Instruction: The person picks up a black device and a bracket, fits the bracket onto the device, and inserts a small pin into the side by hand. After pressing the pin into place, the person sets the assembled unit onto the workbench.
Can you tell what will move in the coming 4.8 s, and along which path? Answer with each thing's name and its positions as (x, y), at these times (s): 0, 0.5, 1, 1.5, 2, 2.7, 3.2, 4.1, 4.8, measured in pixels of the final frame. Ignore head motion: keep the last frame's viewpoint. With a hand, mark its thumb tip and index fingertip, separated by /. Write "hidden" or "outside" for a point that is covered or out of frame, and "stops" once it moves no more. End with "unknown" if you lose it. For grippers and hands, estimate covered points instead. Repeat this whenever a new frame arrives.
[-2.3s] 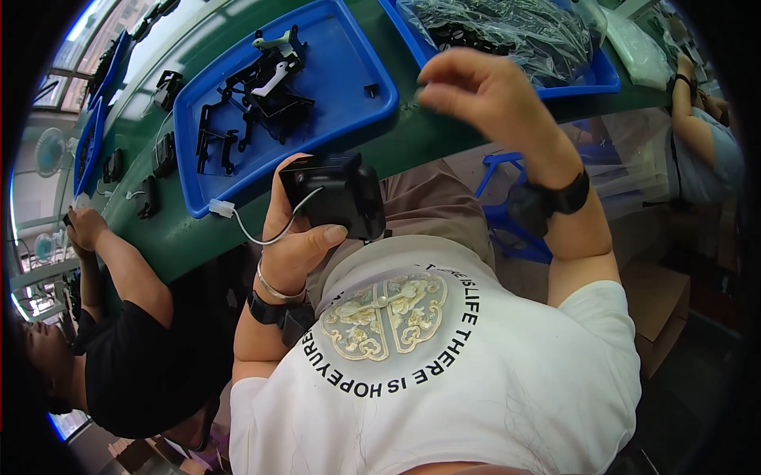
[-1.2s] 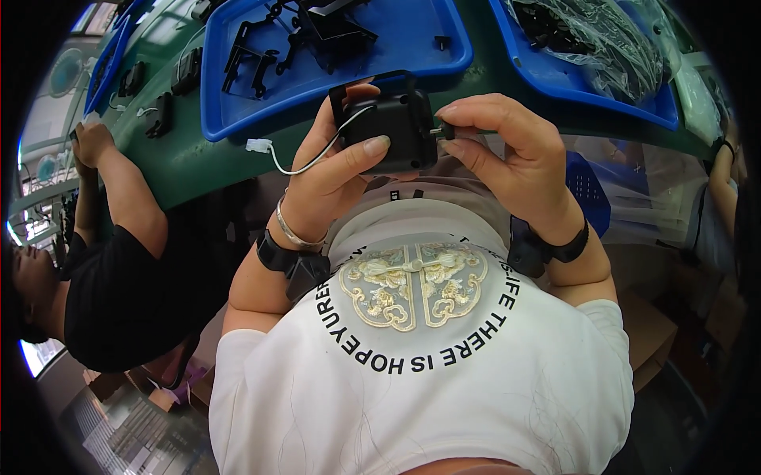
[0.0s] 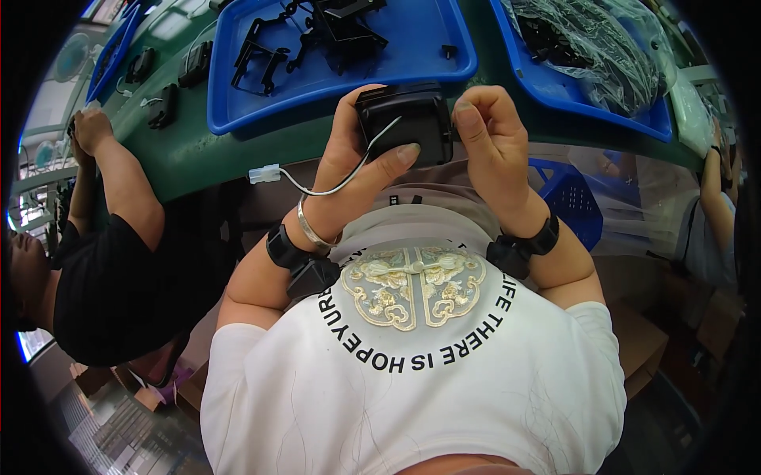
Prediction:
black device with white cable and bracket: (404, 126) (392, 123) (382, 125) (382, 120) (366, 111) (343, 109) (328, 101) (338, 95) (397, 108)
small black-headed pin: (454, 133) (444, 130) (431, 125) (436, 122) (419, 105) (387, 92) (372, 83) (379, 82) hidden
left hand: (412, 153)/(387, 92) (401, 151)/(373, 91) (392, 150)/(363, 91) (393, 146)/(360, 88) (383, 137)/(350, 80) (360, 125)/(326, 92) (358, 118)/(320, 87) (358, 109)/(315, 83) (372, 134)/(364, 73)
right hand: (450, 113)/(448, 129) (442, 135)/(444, 128) (437, 125)/(432, 120) (437, 111)/(438, 126) (450, 110)/(420, 99) (405, 168)/(391, 90) (398, 157)/(386, 79) (389, 176)/(370, 88) (442, 106)/(421, 73)

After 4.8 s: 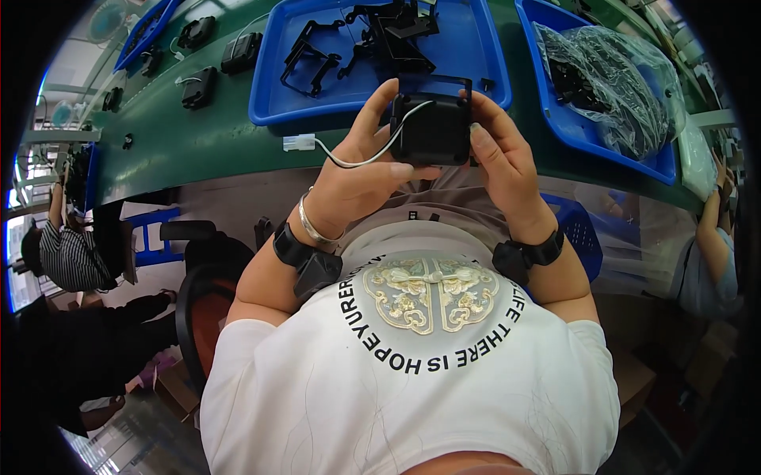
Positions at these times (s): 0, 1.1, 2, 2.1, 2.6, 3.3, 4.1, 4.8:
black device with white cable and bracket: (432, 127) (412, 134) (433, 124) (434, 124) outside outside outside outside
black device with white cable: (199, 88) (199, 88) (199, 88) (199, 88) (199, 88) (205, 95) (229, 113) (309, 144)
black metal bracket: (310, 57) (310, 57) (310, 57) (310, 57) (310, 57) (310, 57) (329, 72) (406, 18)
left hand: (411, 146)/(406, 91) (368, 124)/(380, 99) (378, 108)/(390, 83) (380, 109)/(390, 83) (341, 77)/(346, 45) (210, 92)/(188, 102) (211, 121)/(227, 97) (317, 152)/(313, 116)
right hand: (471, 130)/(456, 98) (456, 127)/(439, 103) (469, 115)/(452, 84) (469, 116)/(453, 84) outside outside (337, 57)/(326, 45) (400, 24)/(376, 2)

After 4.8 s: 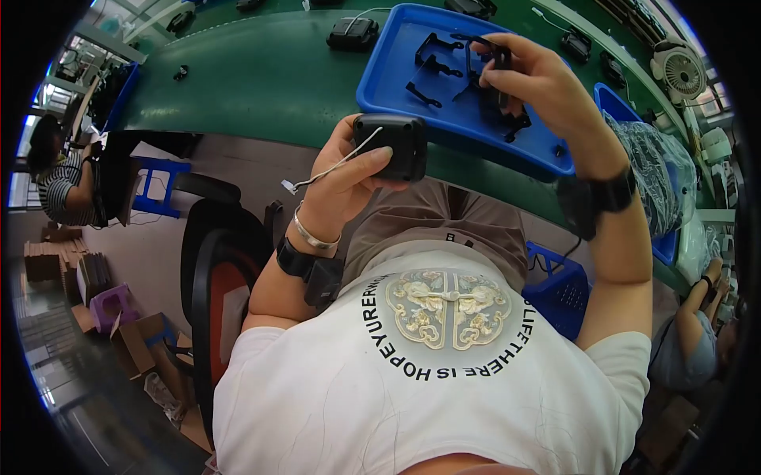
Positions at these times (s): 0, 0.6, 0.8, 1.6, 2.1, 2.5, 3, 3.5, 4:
black device with white cable: (390, 147) (416, 181) (419, 195) (427, 125) (411, 152) (433, 186) (438, 198) (429, 192) (433, 196)
black metal bracket: (495, 71) (502, 198) (479, 211) (467, 168) (430, 192) (442, 226) (446, 236) (436, 234) (441, 237)
small black-headed pin: (559, 151) (559, 151) (559, 151) (559, 151) (559, 151) (560, 147) (562, 144) (543, 169) (485, 206)
left hand: (388, 157)/(387, 124) (430, 195)/(414, 143) (430, 210)/(411, 157) (434, 156)/(422, 110) (407, 152)/(405, 127) (424, 191)/(429, 157) (437, 210)/(445, 170) (431, 197)/(435, 165) (440, 209)/(438, 168)
right hand: (491, 75)/(475, 47) (515, 177)/(497, 156) (493, 193)/(478, 166) (469, 155)/(476, 135) (565, 137)/(569, 125) (554, 139)/(555, 123) (547, 143)/(547, 131) (534, 175)/(537, 155) (477, 218)/(485, 197)

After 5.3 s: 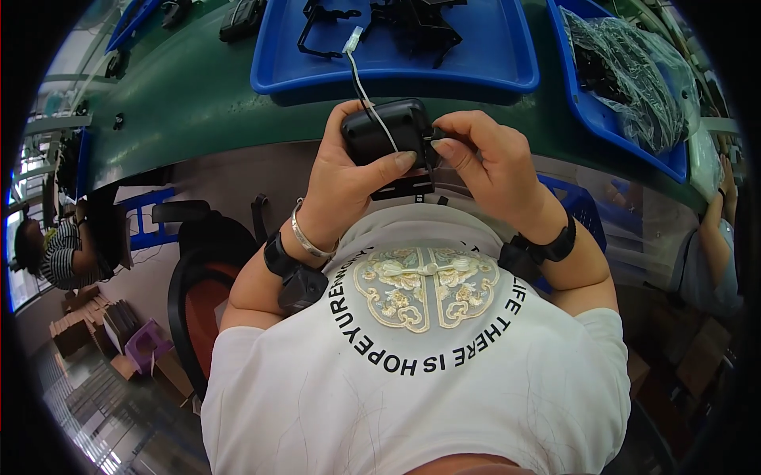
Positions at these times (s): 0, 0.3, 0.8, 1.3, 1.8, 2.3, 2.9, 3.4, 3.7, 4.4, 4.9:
black device with white cable: (385, 134) (385, 135) (384, 134) (388, 131) (392, 130) (410, 137) (376, 111) (371, 106) (376, 106) (383, 109) (383, 107)
black metal bracket: (402, 186) (401, 185) (402, 182) (407, 183) (409, 181) (431, 188) (416, 146) (403, 146) (409, 141) (411, 146) (417, 145)
small black-headed pin: (436, 135) (435, 138) (433, 135) (440, 133) (443, 132) (428, 117) (411, 100) (409, 94) (414, 95) (417, 94) hidden
left hand: (409, 157)/(376, 108) (406, 156)/(376, 107) (409, 156)/(377, 108) (410, 151)/(376, 102) (417, 153)/(384, 103) (432, 162)/(408, 128) (387, 115)/(362, 97) (384, 116)/(358, 94) (385, 120)/(359, 98) (393, 119)/(363, 98) (399, 120)/(368, 98)
right hand: (439, 144)/(442, 128) (445, 136)/(443, 127) (428, 137)/(442, 126) (431, 144)/(444, 133) (434, 127)/(440, 122) (437, 96)/(439, 102) (444, 176)/(424, 103) (443, 153)/(420, 87) (434, 142)/(415, 90) (440, 138)/(419, 86) (439, 165)/(429, 85)

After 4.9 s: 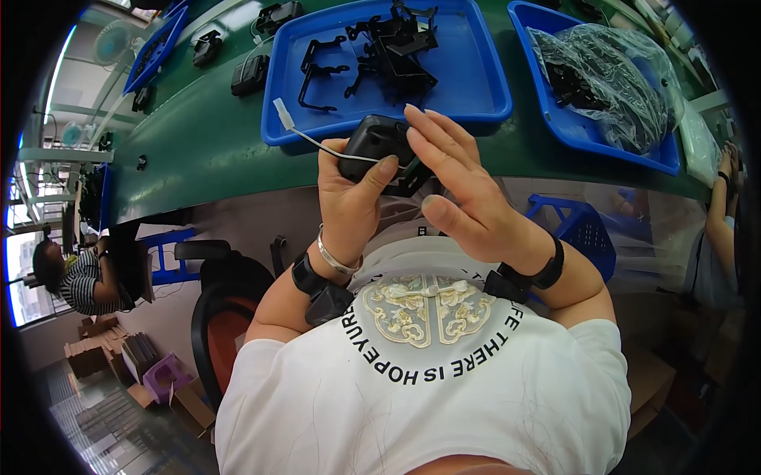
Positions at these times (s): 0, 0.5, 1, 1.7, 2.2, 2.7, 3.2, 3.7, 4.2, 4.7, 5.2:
black device with white cable: (379, 150) (376, 147) (396, 176) (424, 174) (403, 202) (408, 194) (385, 186) (316, 183) (306, 157) (350, 117) (392, 127)
black metal bracket: (411, 180) (412, 181) (417, 220) (445, 216) (409, 232) (432, 191) (397, 174) (329, 177) (318, 153) (312, 86) (366, 84)
small black-headed pin: hidden hidden hidden hidden hidden (567, 88) (587, 52) (577, 24) (566, 1) outside (448, 131)
left hand: (394, 160)/(366, 142) (390, 161)/(358, 139) (406, 192)/(379, 152) (425, 197)/(405, 147) (388, 212)/(404, 156) (394, 194)/(409, 148) (369, 190)/(393, 145) (304, 183)/(319, 150) (296, 156)/(307, 131) (322, 117)/(334, 79) (372, 115)/(370, 91)
right hand: (426, 196)/(413, 127) (431, 199)/(419, 124) (430, 181)/(419, 144) (447, 165)/(438, 142) (552, 98)/(547, 85) (566, 93)/(571, 84) (584, 59)/(586, 52) outside outside/(540, 1) outside (446, 148)/(445, 116)

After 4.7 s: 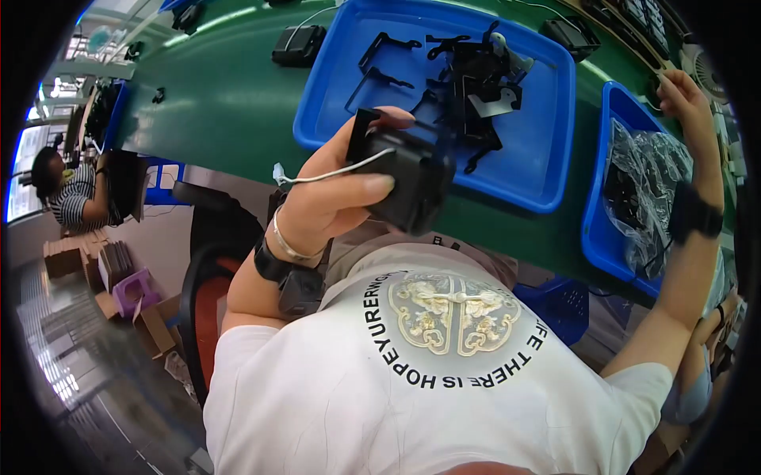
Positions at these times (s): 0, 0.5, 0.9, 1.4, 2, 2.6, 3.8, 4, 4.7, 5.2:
black device with white cable: (407, 178) (442, 189) (449, 212) (449, 205) (450, 188) (438, 192) (453, 195) (447, 200) (418, 164) (409, 162)
black metal bracket: (375, 122) (434, 134) (444, 164) (449, 168) (453, 159) (445, 159) (454, 175) (434, 182) (395, 156) (383, 156)
small black-headed pin: (660, 81) (497, 230) (488, 225) (492, 214) (494, 194) (479, 199) (489, 202) (490, 202) (457, 163) (449, 158)
left hand: (378, 177)/(400, 114) (428, 174)/(433, 138) (440, 205)/(450, 168) (461, 238)/(446, 159) (465, 221)/(445, 147) (453, 223)/(429, 153) (459, 226)/(449, 166) (454, 229)/(454, 181) (433, 185)/(410, 152) (425, 179)/(399, 151)
right hand: (662, 80)/(657, 75) (487, 240)/(502, 220) (483, 234)/(495, 220) (486, 221)/(493, 215) (496, 188)/(487, 180) (486, 200)/(480, 190) (488, 182)/(480, 174) (504, 188)/(476, 173) (439, 277)/(434, 211) (469, 209)/(475, 147)

